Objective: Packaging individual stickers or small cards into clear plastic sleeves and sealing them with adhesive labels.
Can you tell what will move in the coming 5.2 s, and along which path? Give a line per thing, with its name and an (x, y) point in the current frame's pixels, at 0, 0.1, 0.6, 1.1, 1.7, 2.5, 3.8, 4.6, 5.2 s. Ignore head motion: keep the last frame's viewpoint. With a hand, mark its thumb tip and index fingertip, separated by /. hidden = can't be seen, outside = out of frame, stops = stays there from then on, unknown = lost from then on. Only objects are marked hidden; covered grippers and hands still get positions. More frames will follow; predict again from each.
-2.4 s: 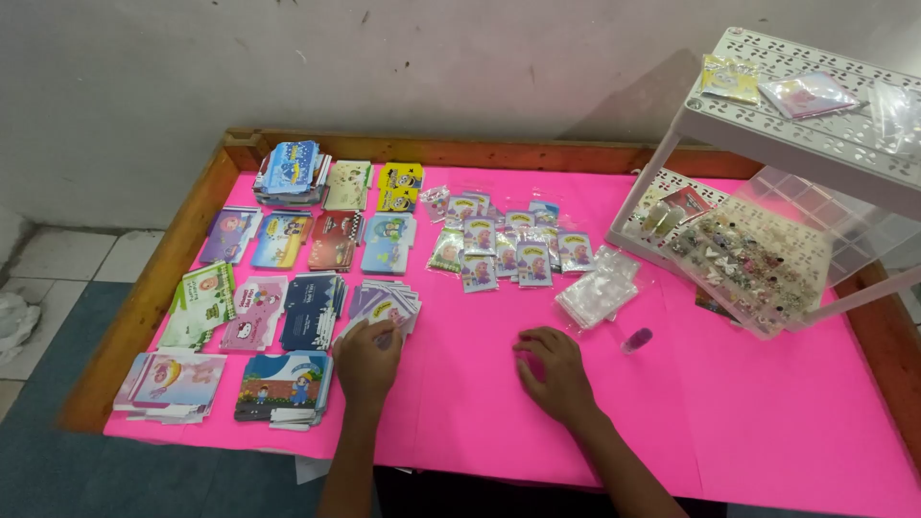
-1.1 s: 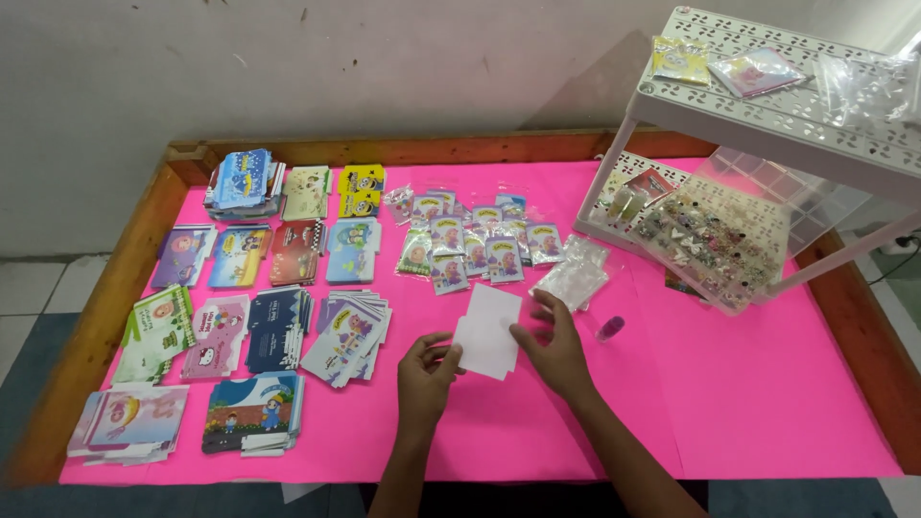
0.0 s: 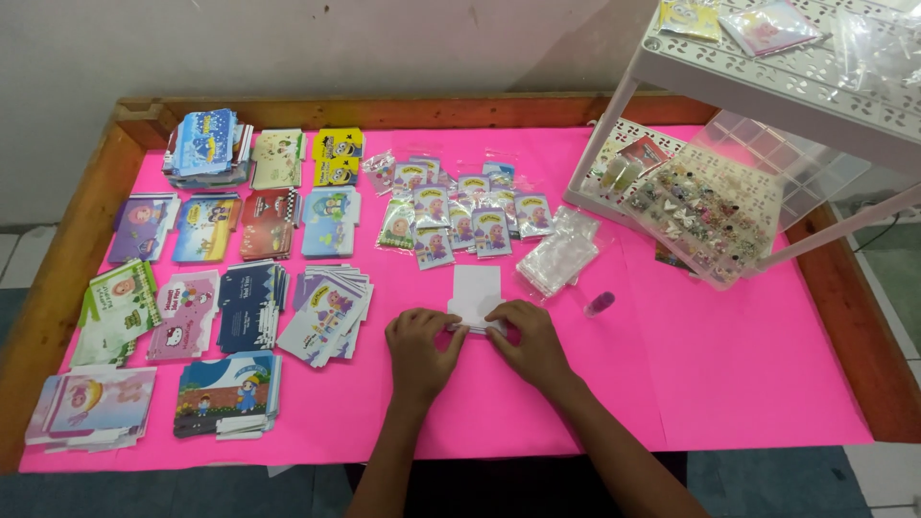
left hand: (465, 328)/(458, 322) (466, 327)/(458, 323) (463, 327)/(455, 320) (463, 328)/(454, 321) (487, 362)/(479, 338) (458, 349)/(449, 337) (461, 341)/(453, 339) (457, 336)/(451, 332) (461, 328)/(448, 322)

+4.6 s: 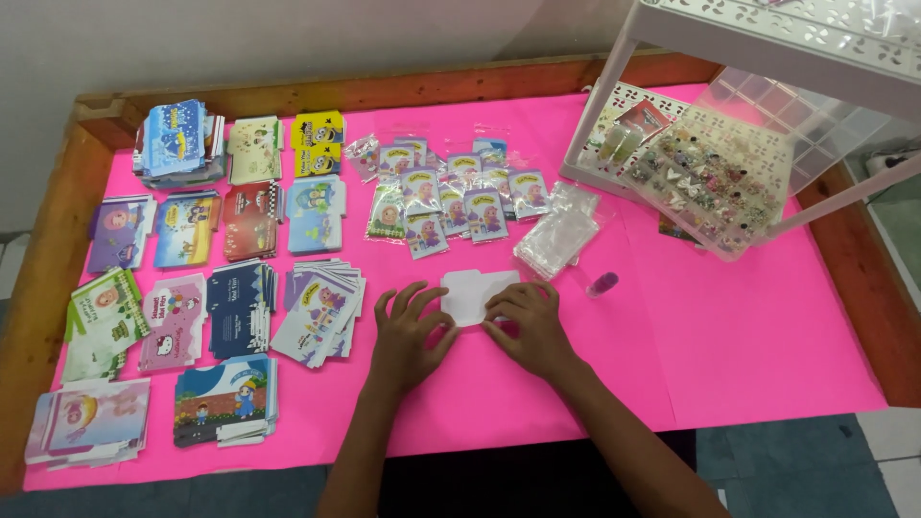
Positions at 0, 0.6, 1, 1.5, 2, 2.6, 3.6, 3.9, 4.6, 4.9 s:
left hand: (456, 328)/(449, 324) (459, 319)/(445, 314) (460, 319)/(443, 294) (458, 316)/(438, 291) (488, 358)/(481, 329) (460, 350)/(449, 334) (452, 330)/(445, 326) (454, 335)/(447, 326) (459, 333)/(456, 318) (454, 333)/(454, 317)
right hand: (484, 324)/(488, 322) (487, 319)/(487, 312) (478, 321)/(485, 309) (484, 319)/(484, 310) (487, 318)/(488, 312) (486, 318)/(487, 311) (508, 300)/(517, 287) (508, 300)/(510, 277) (468, 327)/(465, 307) (474, 326)/(467, 311)

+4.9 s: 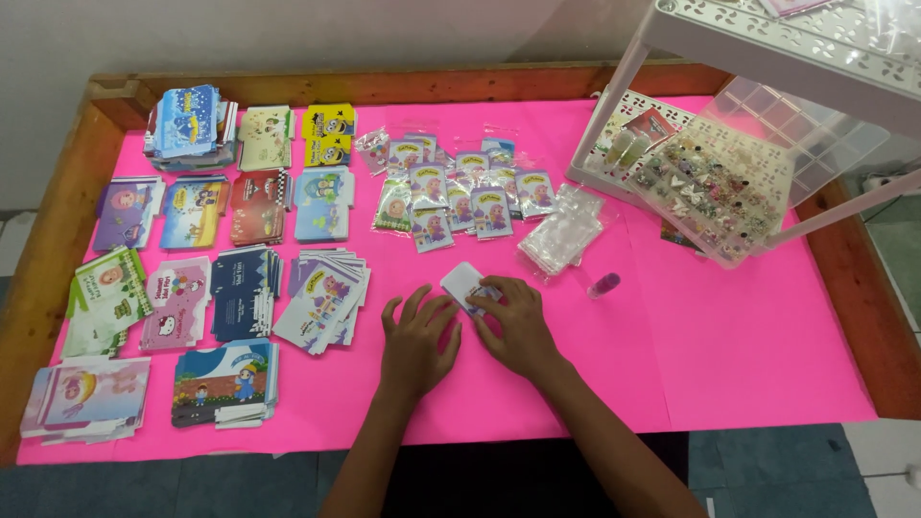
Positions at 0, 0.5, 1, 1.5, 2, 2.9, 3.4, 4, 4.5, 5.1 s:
purple and white cartoon paper envelope: (468, 288) (467, 287) (467, 286) (467, 286) (468, 284) (473, 292) (480, 303) (475, 293) stops
purple glue stick: (604, 285) (604, 285) (604, 285) (604, 285) (604, 285) (604, 285) (604, 285) (604, 287) (537, 307) (483, 301)
left hand: (456, 325)/(457, 310) (454, 325)/(457, 308) (456, 323)/(457, 305) (456, 321)/(456, 305) (470, 289)/(475, 273) (466, 289)/(467, 266) (463, 292)/(463, 286) (453, 288)/(448, 284) (452, 286)/(444, 276) (458, 302)/(452, 284)
right hand: (476, 320)/(469, 304) (474, 322)/(466, 307) (473, 323)/(465, 306) (474, 312)/(486, 282) (475, 313)/(482, 279) (471, 319)/(482, 281) (510, 305)/(492, 280) (579, 292)/(613, 286) (552, 322)/(539, 293) (470, 314)/(479, 301)

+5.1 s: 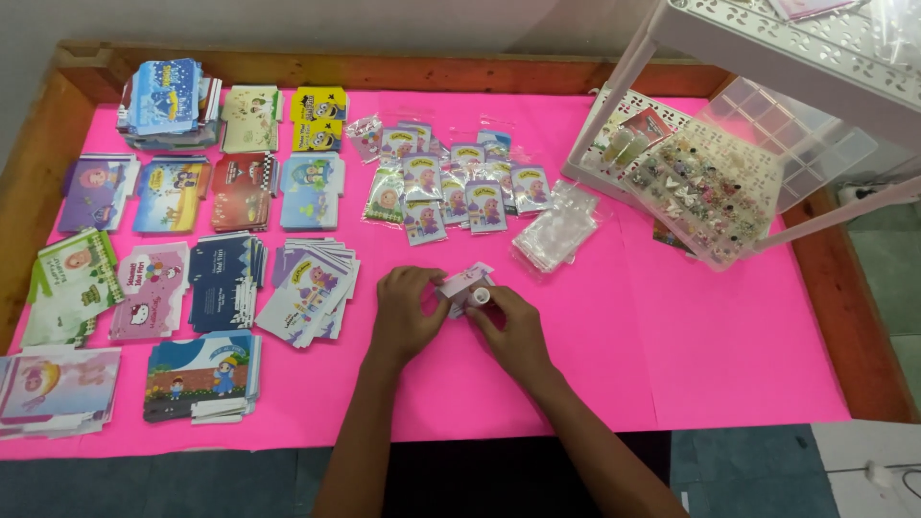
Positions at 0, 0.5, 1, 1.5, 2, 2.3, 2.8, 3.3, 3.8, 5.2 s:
purple and white cartoon paper envelope: (463, 286) (462, 286) (463, 289) (462, 285) (470, 282) (463, 278) (461, 273) stops
purple glue stick: (476, 298) (470, 297) (486, 287) (501, 277) (524, 276) (510, 281) (492, 284) (488, 267) (541, 280) (612, 282)
left hand: (450, 298)/(444, 279) (449, 307)/(446, 276) (450, 307)/(444, 275) (439, 283)/(438, 279) (472, 295)/(472, 284) (481, 308)/(470, 290) (467, 301)/(469, 290) stops
right hand: (462, 311)/(472, 298) (457, 313)/(466, 299) (476, 298)/(484, 286) (485, 290)/(496, 281) (506, 287)/(514, 278) (495, 293)/(500, 280) (484, 299)/(487, 285) (479, 280)/(481, 266) (541, 299)/(556, 265) (494, 263)/(492, 227)

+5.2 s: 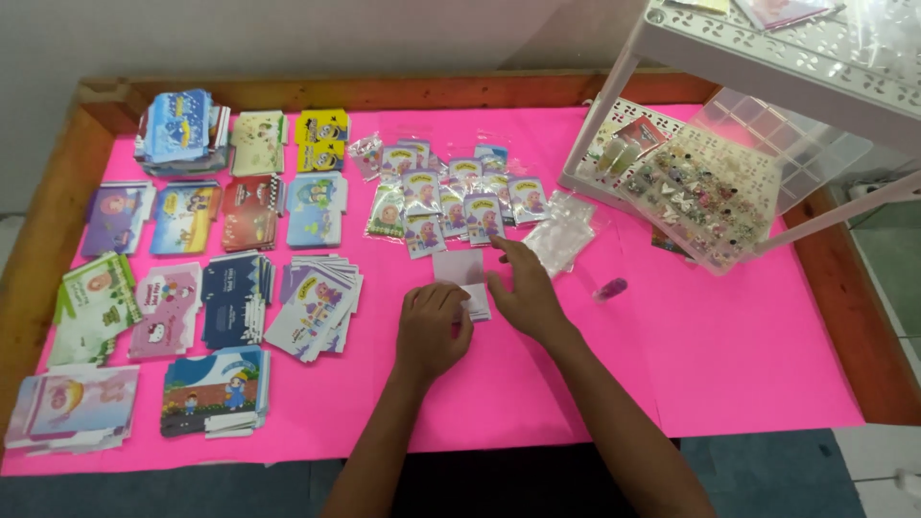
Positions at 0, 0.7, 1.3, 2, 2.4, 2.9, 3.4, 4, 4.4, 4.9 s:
purple and white cartoon paper envelope: (462, 279) (451, 316) (446, 313) (452, 319) (456, 318) (449, 315) (453, 318) (446, 310) (451, 297) (460, 337)
left hand: (463, 313)/(468, 301) (419, 294)/(429, 291) (431, 318)/(436, 304) (437, 320)/(445, 295) (440, 322)/(447, 295) (417, 321)/(443, 290) (421, 327)/(445, 295) (421, 314)/(418, 286) (447, 303)/(450, 313) (455, 272)/(456, 261)
right hand: (492, 275)/(490, 240) (462, 346)/(464, 319) (456, 337)/(451, 310) (469, 353)/(463, 320) (462, 334)/(467, 304) (464, 335)/(459, 305) (474, 342)/(472, 309) (462, 312)/(472, 308) (451, 335)/(463, 308) (464, 321)/(466, 319)

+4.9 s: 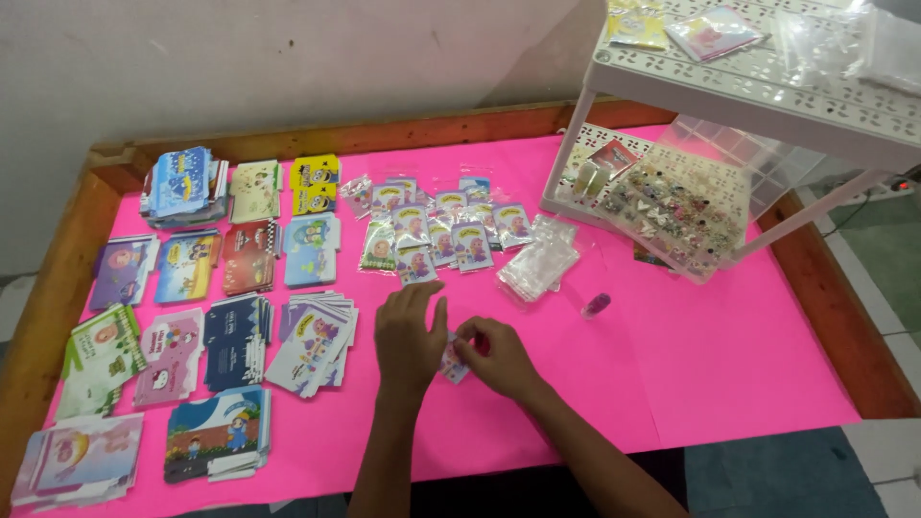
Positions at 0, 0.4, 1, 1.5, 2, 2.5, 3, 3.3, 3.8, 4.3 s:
purple and white cartoon paper envelope: (453, 361) (455, 373) (453, 357) (456, 355) (454, 355) (454, 351) (451, 346) (455, 343) (453, 345) (478, 347)
left hand: (441, 298)/(442, 287) (497, 281)/(504, 284) (504, 295)/(506, 293) (491, 293)/(494, 298) (486, 293)/(493, 294) (496, 285)/(491, 298) (485, 288)/(487, 305) (499, 298)/(507, 293) (502, 294)/(499, 290) (506, 293)/(505, 291)
right hand: (455, 345)/(458, 342) (456, 349)/(474, 361) (463, 339)/(465, 336) (464, 337)/(466, 334) (465, 339)/(468, 335) (468, 334)/(472, 334) (468, 333)/(474, 332) (467, 328)/(471, 326) (470, 334)/(472, 332) (496, 338)/(499, 335)

